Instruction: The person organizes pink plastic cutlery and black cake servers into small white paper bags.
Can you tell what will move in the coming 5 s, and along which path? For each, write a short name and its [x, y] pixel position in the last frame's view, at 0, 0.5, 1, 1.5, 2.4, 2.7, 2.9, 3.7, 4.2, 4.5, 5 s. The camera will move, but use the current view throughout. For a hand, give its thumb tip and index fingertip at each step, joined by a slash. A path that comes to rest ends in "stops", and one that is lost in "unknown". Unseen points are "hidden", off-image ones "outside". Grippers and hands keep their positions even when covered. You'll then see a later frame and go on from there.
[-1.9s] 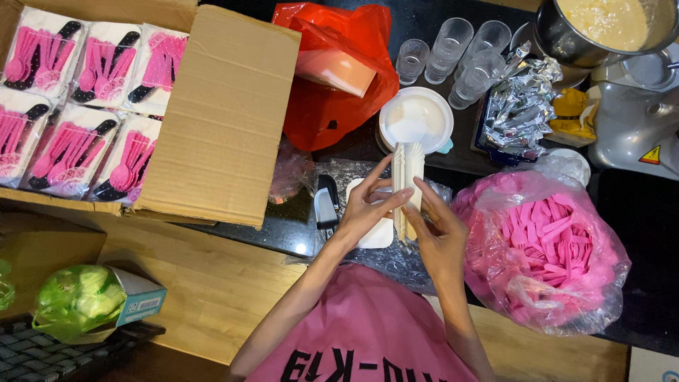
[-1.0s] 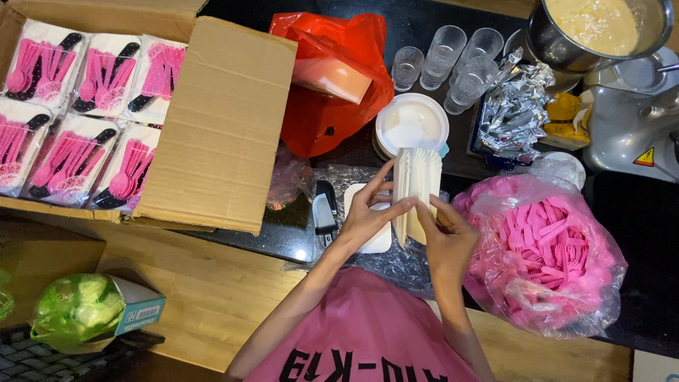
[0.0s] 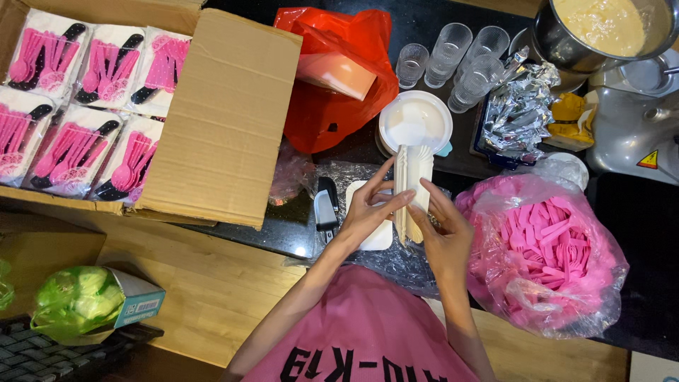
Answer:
right hand: [412, 212]/[429, 183] [409, 213]/[430, 183] [421, 210]/[435, 185] [424, 206]/[433, 194] [425, 207]/[433, 193] [429, 207]/[439, 182] [421, 203]/[428, 180] [410, 210]/[432, 177] [421, 207]/[428, 198] [423, 204]/[430, 195] [430, 205]/[437, 179]

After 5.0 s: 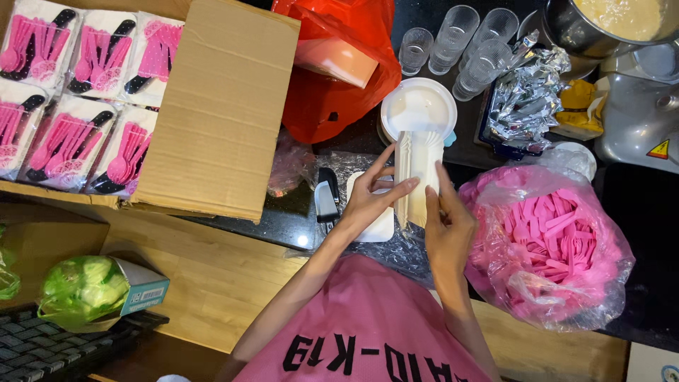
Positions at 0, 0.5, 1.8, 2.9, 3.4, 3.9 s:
right hand: [433, 197]/[440, 171] [415, 200]/[428, 171] [410, 201]/[423, 169] [414, 198]/[423, 169] [414, 200]/[425, 170] [424, 200]/[431, 188]

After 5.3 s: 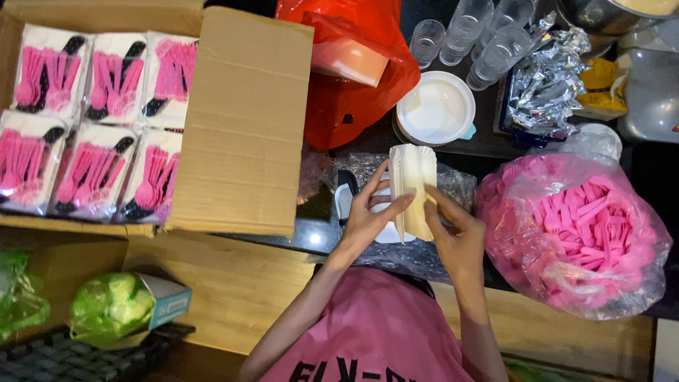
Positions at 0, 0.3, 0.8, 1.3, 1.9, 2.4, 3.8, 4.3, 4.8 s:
stack of white paper trays: [419, 191] [424, 203] [552, 216] [442, 206] [459, 230] [429, 209] stops
small white bag with clear front: hidden hidden hidden hidden hidden hidden [361, 64] [367, 72] [381, 125]
left hand: [412, 203]/[389, 166] [403, 211]/[393, 181] [375, 205]/[387, 206] [385, 208]/[385, 202] [456, 240]/[439, 219] [555, 320]/[563, 297] unknown
right hand: [425, 209]/[431, 190] [426, 221]/[441, 212] [540, 246]/[582, 243] [414, 262]/[419, 240] [493, 248]/[491, 229] [497, 201]/[491, 182] [359, 64]/[382, 79] [370, 72]/[379, 88] [405, 157]/[404, 160]

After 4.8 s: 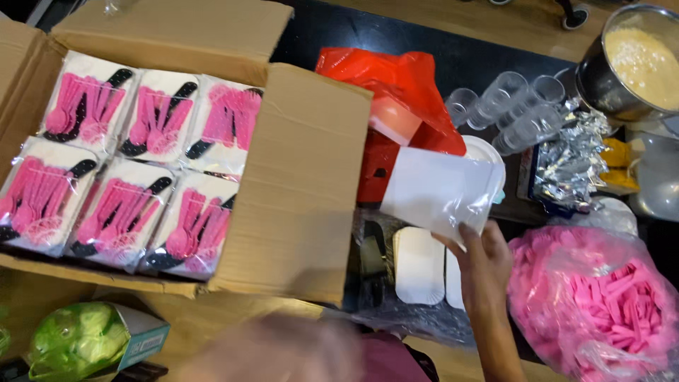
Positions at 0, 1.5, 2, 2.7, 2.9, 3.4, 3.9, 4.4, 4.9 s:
small white bag with clear front: [439, 193] [475, 306] [463, 297] [477, 299] [490, 299] [506, 289] [478, 301] [494, 282] [485, 270]
left hand: outside [474, 284]/[474, 274] [459, 282]/[468, 261] [477, 285]/[489, 266] [480, 280]/[491, 260] [486, 305]/[492, 298] [455, 316]/[458, 301] [466, 293]/[464, 278] [460, 272]/[457, 253]
right hand: [465, 230]/[463, 232] [483, 306]/[489, 294] [473, 286]/[477, 280] [499, 282]/[502, 279] [537, 276]/[537, 273] [553, 272]/[550, 264] [522, 279]/[517, 273] [560, 267]/[580, 260] [562, 254]/[589, 252]

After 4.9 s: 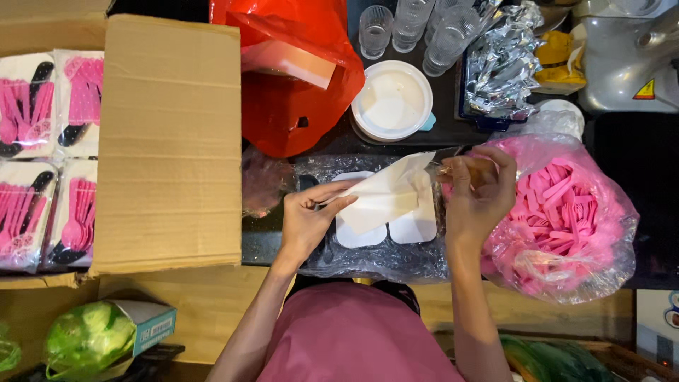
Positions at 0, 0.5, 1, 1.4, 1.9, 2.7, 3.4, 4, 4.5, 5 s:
small white bag with clear front: [384, 194] [387, 198] [385, 191] [381, 211] [419, 230] [432, 215] [420, 168] [427, 104] [457, 122] [397, 161]
left hand: [362, 201]/[356, 183] [359, 232]/[352, 219] [359, 226]/[350, 195] [367, 231]/[339, 168] [429, 191]/[435, 185] [431, 168]/[444, 161] [483, 189]/[475, 156] [431, 174]/[433, 155] [454, 200]/[456, 182] [411, 135]/[420, 114]
right hand: [460, 162]/[482, 153] [467, 168]/[484, 157] [461, 163]/[472, 147] [459, 163]/[465, 139] [467, 144]/[478, 130] [441, 200]/[437, 198] [440, 184]/[435, 194] [439, 153]/[426, 123] [459, 82]/[455, 55] [399, 147]/[394, 111]

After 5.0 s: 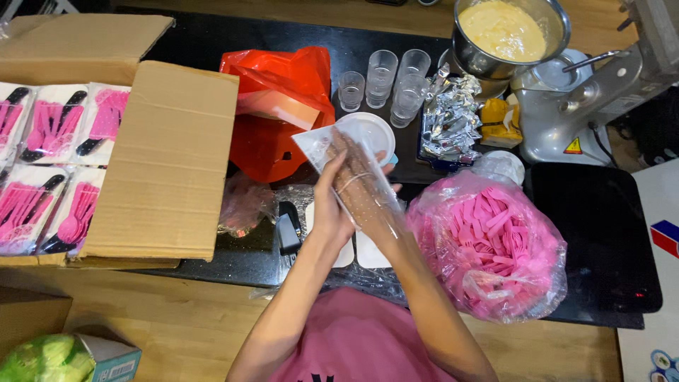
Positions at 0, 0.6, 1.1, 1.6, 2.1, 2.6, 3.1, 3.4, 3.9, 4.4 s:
stack of white paper trays: [371, 249] [376, 235] [379, 231] [375, 247] [366, 234] [368, 225] [364, 220] [354, 205] [344, 192] [346, 156]
small white bag with clear front: [348, 178] [266, 163] [277, 161] [296, 158] [299, 154] [295, 145] [307, 141] [323, 143] [326, 149] [349, 156]
left hand: [352, 153]/[368, 146] [277, 160]/[280, 147] [299, 161]/[289, 146] [286, 144]/[305, 139] [290, 143]/[313, 130] [301, 139]/[322, 126] [319, 150]/[349, 136] [331, 153]/[366, 140] [322, 150]/[364, 137] [352, 163]/[378, 157]
right hand: [351, 168]/[346, 141] [369, 255]/[385, 229] [364, 268]/[391, 229] [380, 306]/[378, 255] [377, 291]/[371, 243] [380, 276]/[375, 237] [376, 267]/[376, 233] [350, 260]/[366, 224] [359, 246]/[407, 195] [357, 215]/[408, 175]

